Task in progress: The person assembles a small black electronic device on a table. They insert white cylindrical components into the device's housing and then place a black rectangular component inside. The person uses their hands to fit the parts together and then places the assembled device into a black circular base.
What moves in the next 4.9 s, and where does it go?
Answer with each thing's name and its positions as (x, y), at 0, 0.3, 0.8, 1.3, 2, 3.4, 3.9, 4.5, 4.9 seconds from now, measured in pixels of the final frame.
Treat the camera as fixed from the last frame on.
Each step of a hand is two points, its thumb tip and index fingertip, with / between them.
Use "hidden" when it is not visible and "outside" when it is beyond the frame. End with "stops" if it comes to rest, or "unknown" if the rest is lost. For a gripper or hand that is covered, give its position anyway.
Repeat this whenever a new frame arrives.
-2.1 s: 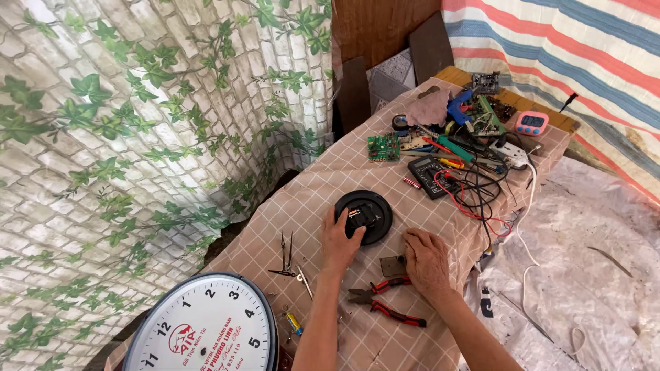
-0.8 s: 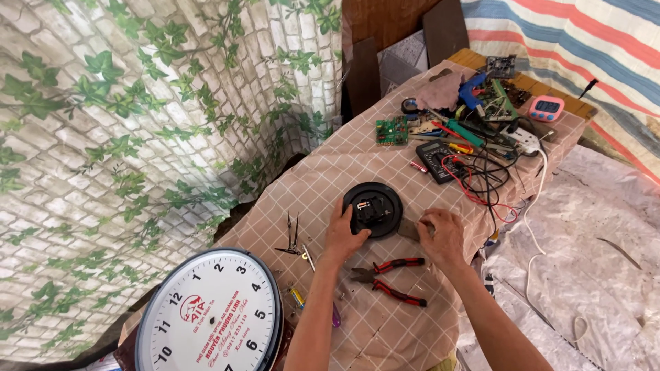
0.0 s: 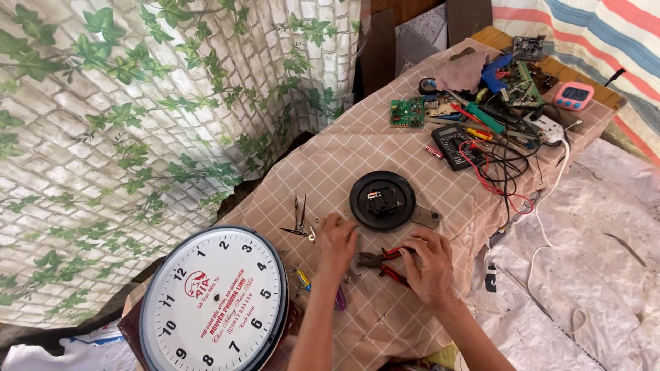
left hand: (354, 233)/(356, 226) (358, 233)/(356, 231) (363, 242)/(361, 240) (365, 242)/(362, 241) (374, 232)/(373, 233) (376, 190)/(379, 197) (372, 188)/(374, 194) (372, 186)/(362, 180) (372, 184)/(355, 172)
right hand: (404, 249)/(404, 245) (404, 239)/(402, 235) (376, 205)/(383, 195) (374, 205)/(380, 192) (381, 200)/(382, 196) (415, 203)/(410, 191) stops

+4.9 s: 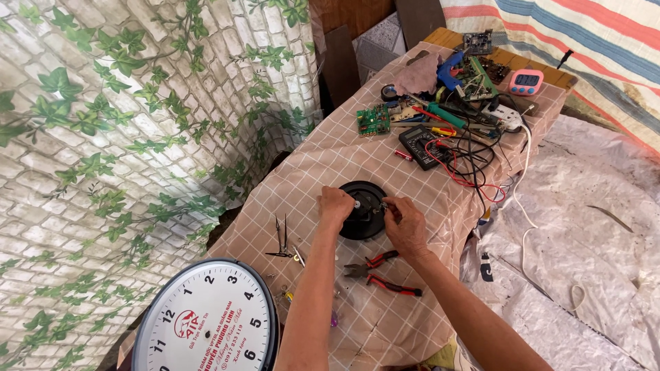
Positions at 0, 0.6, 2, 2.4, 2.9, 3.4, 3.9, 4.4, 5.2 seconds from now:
white gear with shaft: hidden hidden hidden hidden (339, 226) (347, 226) (351, 228) (348, 220) (347, 204)
left hand: (345, 199)/(329, 189) (344, 196)/(331, 187) (322, 245)/(321, 240) (327, 242)/(327, 242) (344, 232)/(338, 219) (349, 231)/(342, 216) (350, 231)/(347, 223) (349, 223)/(346, 218) (346, 202)/(346, 197)
right hand: (389, 211)/(383, 200) (390, 211)/(384, 200) (381, 219)/(376, 210) stops

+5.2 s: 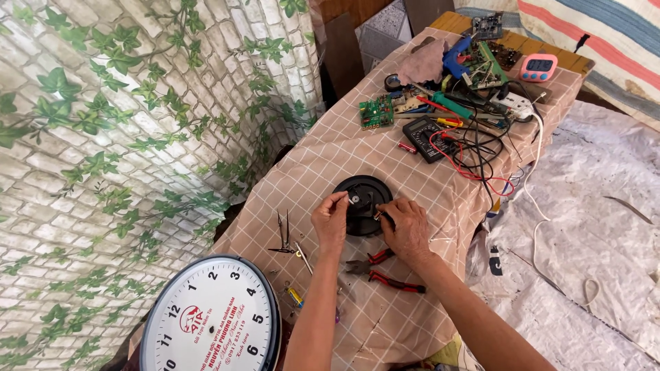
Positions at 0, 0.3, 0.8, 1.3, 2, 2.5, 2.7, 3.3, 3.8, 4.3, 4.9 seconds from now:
left hand: (347, 198)/(347, 193) (347, 191)/(348, 188) (348, 190)/(350, 188) (348, 193)/(350, 191) (352, 193)/(354, 193) (355, 198)/(355, 198) (353, 201)/(354, 194) (358, 206)/(351, 198) (319, 227)/(318, 217) (326, 247)/(322, 243) (325, 247)/(321, 245)
right hand: (381, 218)/(378, 209) (382, 217)/(379, 208) (382, 217)/(379, 208) (382, 217)/(380, 209) (382, 217)/(380, 209) (382, 216)/(380, 209) (381, 217)/(379, 209) (382, 218)/(380, 210) (381, 222)/(377, 214) (350, 255)/(346, 249) (346, 237)/(342, 236)

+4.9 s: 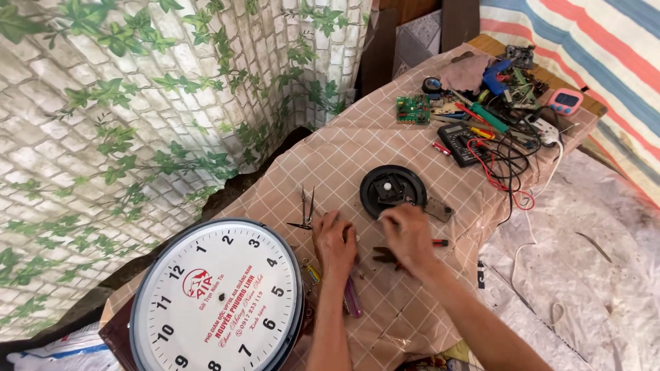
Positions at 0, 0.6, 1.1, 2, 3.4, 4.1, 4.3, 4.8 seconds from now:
small white gear: hidden hidden hidden hidden hidden (367, 229) (375, 228) (388, 191)
left hand: (352, 228)/(349, 225) (353, 229)/(349, 225) (356, 231)/(351, 228) (356, 232)/(350, 227) (346, 223)/(349, 220) (365, 221)/(363, 215) (372, 218)/(372, 221) (366, 217)/(367, 224)
right hand: (381, 220)/(379, 218) (388, 193)/(385, 190) (389, 191)/(387, 189) (384, 198)/(383, 196) (387, 217)/(383, 213) (370, 232)/(368, 228) (379, 229)/(376, 225) (396, 195)/(391, 191)

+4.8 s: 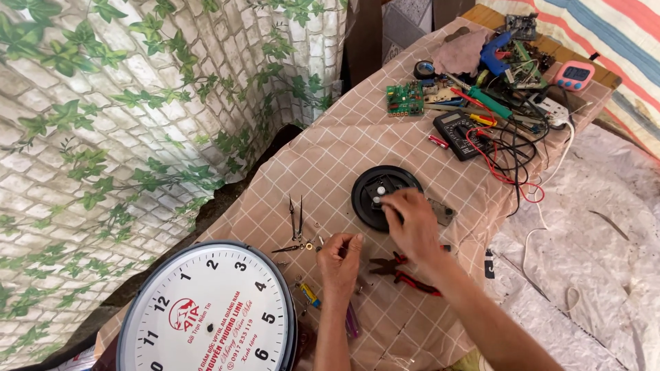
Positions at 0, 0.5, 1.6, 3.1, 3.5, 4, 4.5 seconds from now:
small white gear: (378, 201) (374, 197) (365, 240) (372, 189) (371, 191) stops
left hand: (356, 231)/(358, 239) (356, 231)/(357, 241) (360, 229)/(369, 242) (361, 235)/(363, 235) (361, 235)/(363, 235) (357, 235)/(358, 234) (338, 233)/(341, 229)
right hand: (387, 205)/(381, 201) (378, 196)/(377, 197) (373, 238)/(367, 231) (377, 194)/(376, 187) (385, 193)/(378, 187) (387, 197)/(377, 194) (387, 207)/(379, 202)

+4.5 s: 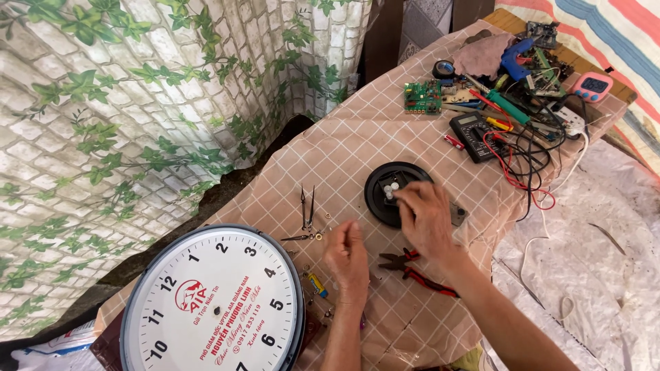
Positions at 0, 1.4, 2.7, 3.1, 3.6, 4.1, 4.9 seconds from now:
small white gear: hidden (343, 232) hidden (344, 228) (374, 237) (408, 246) (438, 259)
left hand: (352, 224)/(355, 221) (327, 224)/(338, 218) (330, 224)/(340, 219) (333, 227)/(332, 213) (345, 232)/(342, 225) (402, 246)/(403, 245) (434, 256)/(430, 254)
right hand: (401, 202)/(394, 196) (403, 193)/(401, 192) (408, 189)/(407, 181) (392, 203)/(401, 178) (407, 232)/(405, 216) (419, 261)/(413, 242) (447, 266)/(446, 252)

